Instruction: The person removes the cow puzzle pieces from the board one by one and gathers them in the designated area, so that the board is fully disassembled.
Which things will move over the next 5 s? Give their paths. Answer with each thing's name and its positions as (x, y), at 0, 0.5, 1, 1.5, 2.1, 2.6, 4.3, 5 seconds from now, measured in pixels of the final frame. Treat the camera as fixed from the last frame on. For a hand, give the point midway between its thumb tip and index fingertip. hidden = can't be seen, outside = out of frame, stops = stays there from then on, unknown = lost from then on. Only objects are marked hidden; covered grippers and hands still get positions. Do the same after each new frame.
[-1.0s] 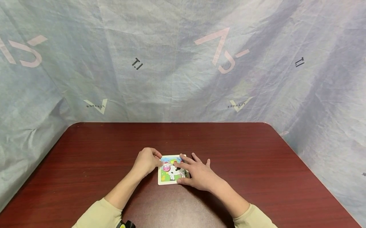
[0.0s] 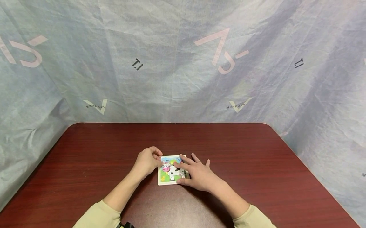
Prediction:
blue corner puzzle piece with cow's head: (165, 160) (165, 160) (163, 160) (155, 161) (146, 164) (137, 165) (116, 167) (117, 168)
left hand: (163, 161) (165, 161) (164, 160) (155, 160) (146, 163) (137, 164) (115, 166) (119, 164)

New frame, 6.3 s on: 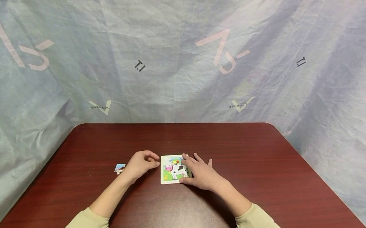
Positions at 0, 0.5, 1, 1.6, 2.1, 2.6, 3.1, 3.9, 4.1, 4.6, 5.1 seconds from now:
edge puzzle piece with sky and yellow and red trees: (175, 160) (175, 160) (175, 160) (175, 160) (175, 160) (176, 160) (176, 161) (176, 160) (174, 160) (168, 159) (161, 159)
left hand: (160, 162) (166, 162) (173, 162) (173, 165) (173, 165) (172, 163) (172, 162) (172, 161) (170, 160) (164, 160) (157, 159)

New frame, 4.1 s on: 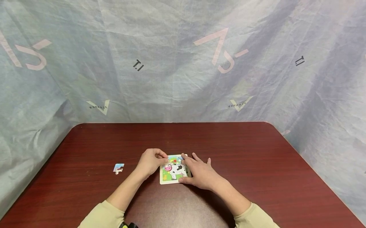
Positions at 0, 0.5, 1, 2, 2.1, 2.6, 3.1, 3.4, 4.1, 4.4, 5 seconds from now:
edge puzzle piece with sky and yellow and red trees: (173, 160) (166, 159) (160, 159) (145, 161) (144, 160) (138, 163) (136, 164) (135, 164) (134, 165) (135, 165) hidden
left hand: (169, 160) (163, 159) (156, 159) (142, 161) (140, 161) (135, 163) (133, 164) (132, 164) (131, 164) (134, 162) (145, 163)

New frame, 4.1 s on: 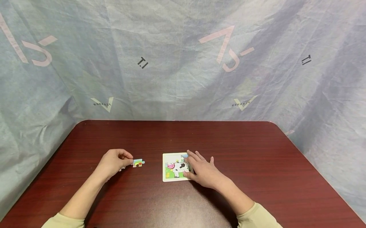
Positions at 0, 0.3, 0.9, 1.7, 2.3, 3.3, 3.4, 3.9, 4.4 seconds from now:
left hand: (135, 161) (137, 160) (148, 161) (161, 162) (169, 162) (181, 162) stops

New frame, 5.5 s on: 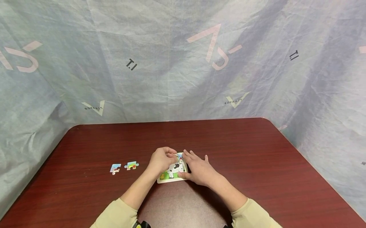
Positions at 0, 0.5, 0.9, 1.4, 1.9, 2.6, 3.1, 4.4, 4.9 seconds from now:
blue corner puzzle piece with windmill: (180, 157) (180, 157) (180, 156) (178, 157) (170, 158) (159, 159) (150, 159) (147, 163) (148, 163)
left hand: (179, 157) (179, 156) (179, 157) (177, 157) (169, 157) (158, 158) (150, 159) (144, 163) (150, 163)

